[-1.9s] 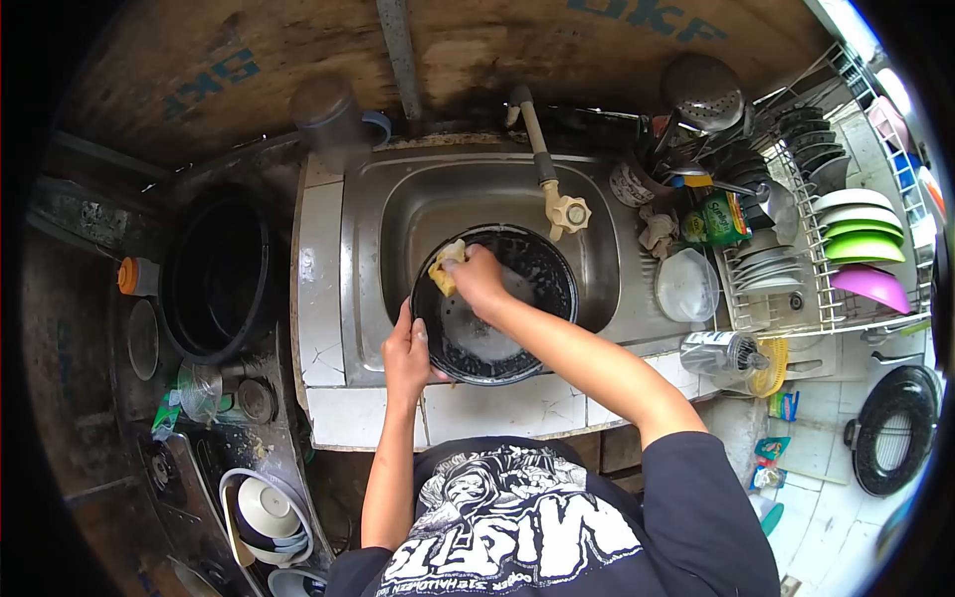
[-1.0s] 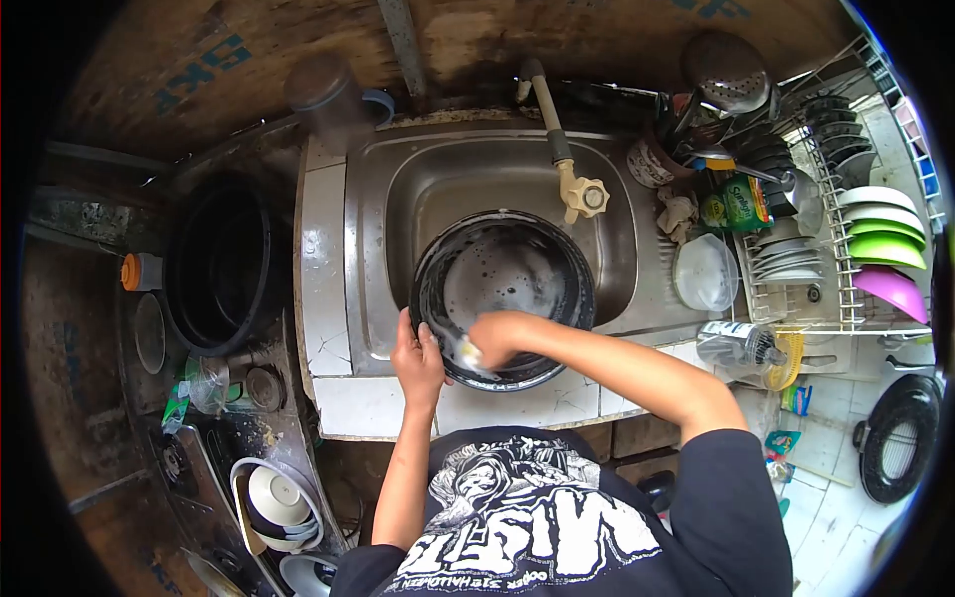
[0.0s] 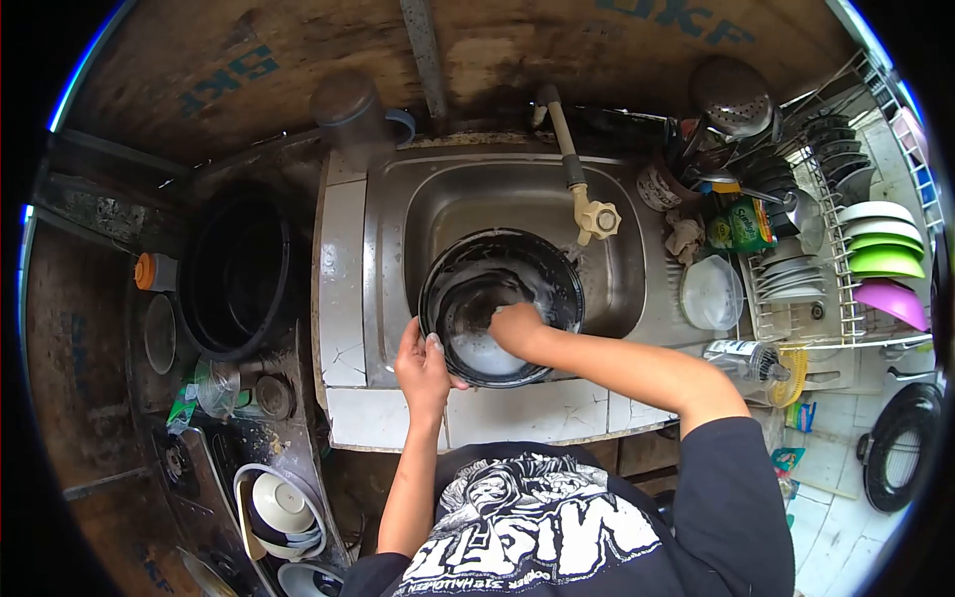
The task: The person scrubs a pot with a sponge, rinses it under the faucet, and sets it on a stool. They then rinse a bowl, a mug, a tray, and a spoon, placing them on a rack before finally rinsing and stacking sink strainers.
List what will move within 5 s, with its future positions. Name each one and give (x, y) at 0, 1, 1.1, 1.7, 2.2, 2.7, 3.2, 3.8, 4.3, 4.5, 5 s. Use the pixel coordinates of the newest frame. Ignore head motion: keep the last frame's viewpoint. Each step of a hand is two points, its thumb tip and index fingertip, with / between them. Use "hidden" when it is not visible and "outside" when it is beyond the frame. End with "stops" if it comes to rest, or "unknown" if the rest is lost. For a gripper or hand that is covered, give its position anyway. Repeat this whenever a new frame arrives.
silver pot with black interior: (501, 307) (531, 327) (502, 331) (483, 264) (483, 258) (461, 257) (479, 286) (468, 259) (424, 233) (429, 217) (455, 234)
yellow sponge: hidden (585, 294) (590, 309) (468, 214) (506, 303) (510, 231) (434, 188) (521, 160) (537, 231) (527, 247) (489, 259)
left hand: (434, 338)/(422, 319) (492, 397)/(502, 387) (480, 364)/(474, 361) (445, 269)/(443, 290) (434, 260)/(442, 248) (411, 266)/(425, 245) (431, 269)/(437, 268) (365, 283)/(388, 259) (354, 274)/(370, 250) (367, 261)/(383, 238) (392, 272)/(403, 250)
right hand: (503, 330)/(503, 331) (587, 302)/(583, 276) (574, 311)/(583, 286) (464, 246)/(460, 205) (494, 321)/(483, 303) (490, 252)/(488, 225) (443, 192)/(426, 190) (515, 167)/(500, 159) (531, 234)/(533, 222) (508, 269)/(522, 227) (491, 284)/(474, 250)

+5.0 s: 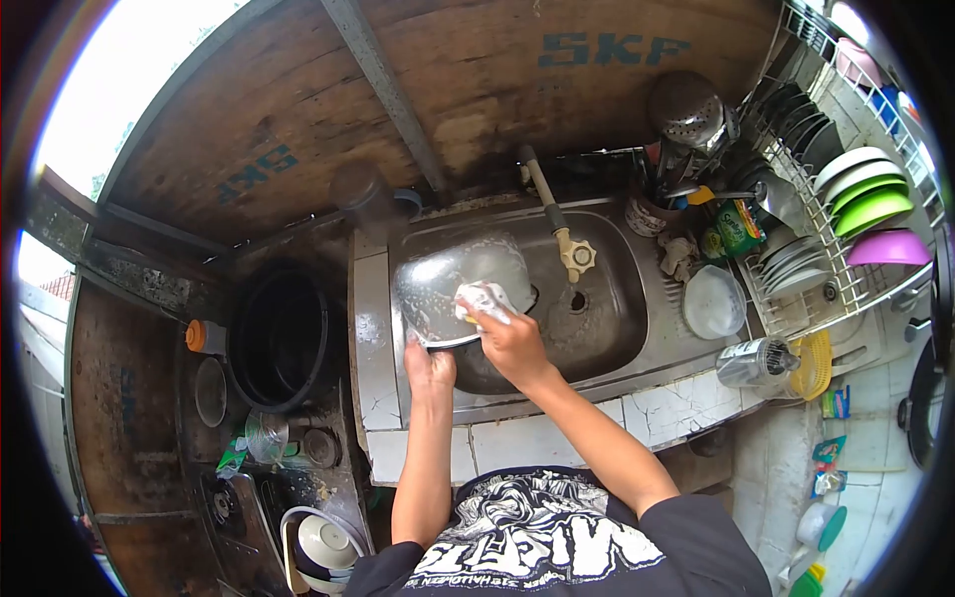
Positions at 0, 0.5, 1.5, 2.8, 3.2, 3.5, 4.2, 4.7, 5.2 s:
silver pot with black interior: (461, 290) (465, 296) (473, 335) (462, 352) (456, 341) (485, 348) (470, 338) (505, 326) (571, 318)
yellow sponge: (477, 303) (474, 306) (439, 249) (508, 301) (483, 296) (502, 256) (498, 323) (723, 296) (722, 305)
left hand: (411, 326)/(420, 308) (404, 314)/(420, 298) (415, 336)/(434, 327) (390, 356)/(413, 348) (388, 346)/(415, 332) (415, 346)/(434, 340) (400, 346)/(426, 333) (443, 329)/(465, 321) (508, 309)/(530, 310)
right hand: (484, 323)/(462, 297) (468, 330)/(455, 316) (439, 265)/(431, 254) (502, 321)/(499, 281) (491, 307)/(482, 275) (499, 273)/(494, 249) (507, 346)/(492, 316) (715, 292)/(733, 275) (630, 296)/(613, 300)

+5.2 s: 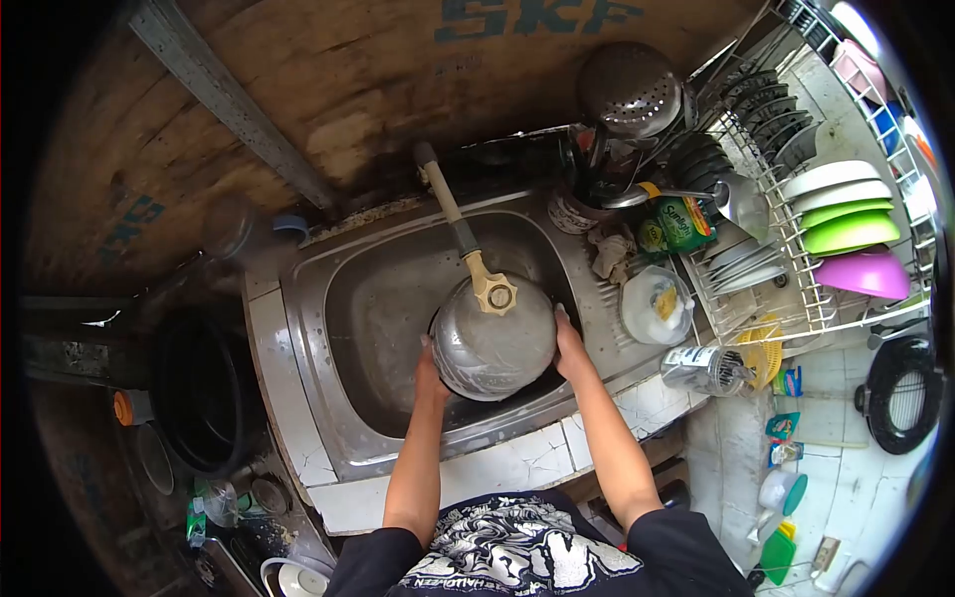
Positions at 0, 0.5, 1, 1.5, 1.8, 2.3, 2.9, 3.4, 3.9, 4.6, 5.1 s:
silver pot with black interior: (494, 337) (510, 316) (498, 315) (476, 315) (464, 322) (501, 341) (423, 352) (430, 369) (413, 382) (401, 370) (429, 346)
left hand: (423, 335)/(447, 330) (444, 311)/(464, 313) (431, 311)/(453, 313) (408, 308)/(427, 306) (397, 316)/(415, 314) (438, 348)/(452, 344) (354, 348)/(372, 347) (365, 360)/(386, 354) (368, 375)/(389, 372) (328, 366)/(347, 358) (369, 344)/(390, 333)
right hand: (560, 307)/(540, 309) (559, 284)/(554, 280) (550, 281)/(541, 281) (526, 291)/(526, 281) (520, 299)/(517, 292) (548, 313)/(546, 293) (473, 299)/(463, 299) (487, 299)/(482, 294) (457, 263)/(447, 267) (481, 347)/(463, 344) (494, 315)/(480, 314)

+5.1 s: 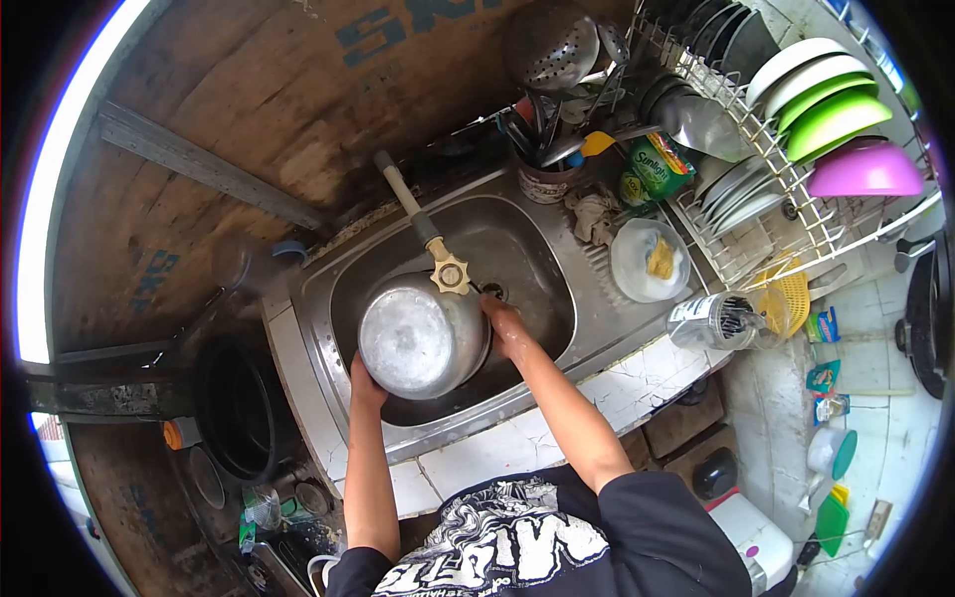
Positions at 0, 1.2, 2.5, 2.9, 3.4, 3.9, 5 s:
silver pot with black interior: (422, 336) (374, 339) (521, 260) (495, 268) (462, 271) (436, 310) (443, 339)
left hand: (367, 341)/(385, 329) (357, 397)/(362, 391) (474, 296)/(481, 292) (456, 306)/(440, 281) (423, 319)/(401, 286) (385, 335)/(374, 296) (392, 366)/(385, 334)
right hand: (481, 297)/(470, 299) (365, 314)/(370, 326) (581, 272)/(586, 230) (549, 286)/(555, 251) (519, 277)/(526, 253) (498, 295)/(496, 263) (499, 311)/(491, 274)

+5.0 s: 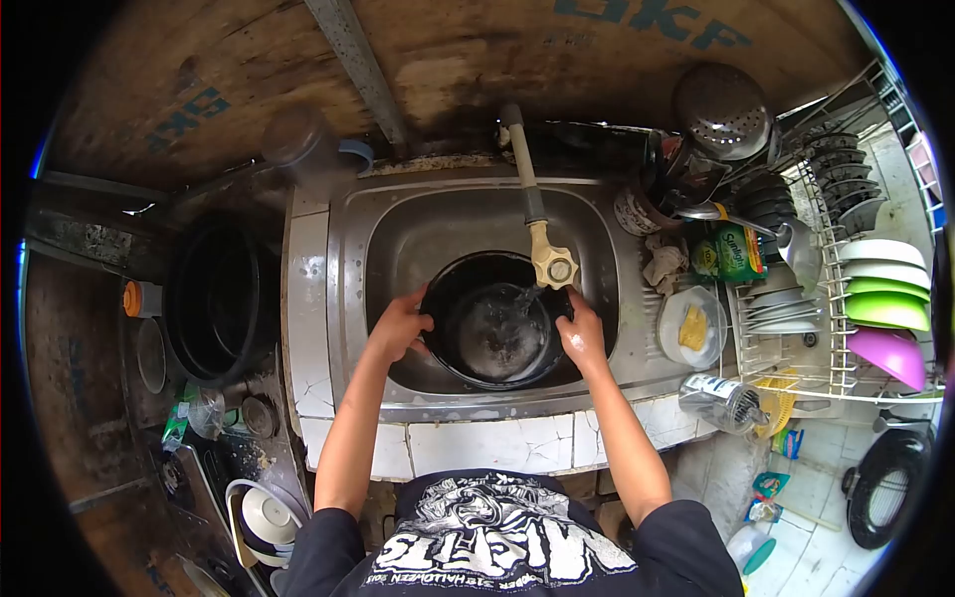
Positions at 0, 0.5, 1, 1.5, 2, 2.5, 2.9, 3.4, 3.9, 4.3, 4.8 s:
silver pot with black interior: (495, 319) (518, 322) (582, 348) (545, 294) (568, 262) (528, 244) (505, 248) (476, 252) (505, 316) (569, 335) (546, 330)
left hand: (431, 325)/(430, 287) (448, 320)/(448, 286) (510, 350)/(520, 368) (487, 309)/(486, 282) (515, 272)/(510, 251) (464, 251)/(459, 227) (441, 252)/(436, 223) (416, 248)/(411, 221) (439, 296)/(439, 283) (497, 326)/(504, 314) (473, 325)/(480, 309)
right hand: (563, 316)/(570, 278) (589, 312)/(594, 277) (619, 261)/(621, 269) (614, 287)/(618, 250) (626, 275)/(636, 245) (596, 262)/(605, 243) (569, 265)/(576, 247) (536, 274)/(544, 256) (573, 323)/(570, 314) (638, 330)/(637, 315) (619, 319)/(619, 304)

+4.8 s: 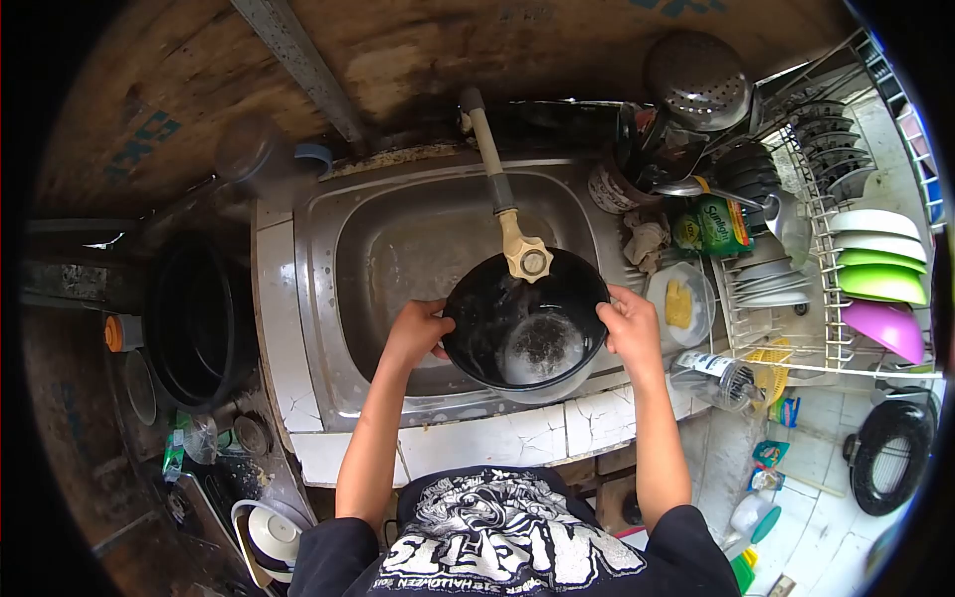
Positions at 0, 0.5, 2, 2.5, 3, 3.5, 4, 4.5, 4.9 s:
silver pot with black interior: (525, 324) (503, 311) (505, 306) (498, 303) (485, 309) (492, 311) (497, 309) (592, 320) (612, 326)
left hand: (449, 325)/(455, 307) (422, 312)/(428, 292) (428, 304)/(435, 279) (421, 304)/(425, 277) (411, 309)/(415, 283) (422, 313)/(431, 291) (426, 314)/(434, 292) (543, 356)/(556, 351) (566, 371)/(578, 368)
right hand: (602, 307)/(600, 289) (581, 297)/(580, 281) (577, 316)/(583, 294) (572, 312)/(577, 288) (560, 318)/(566, 293) (564, 316)/(570, 292) (571, 308)/(576, 279) (585, 232)/(599, 214) (601, 237)/(615, 216)

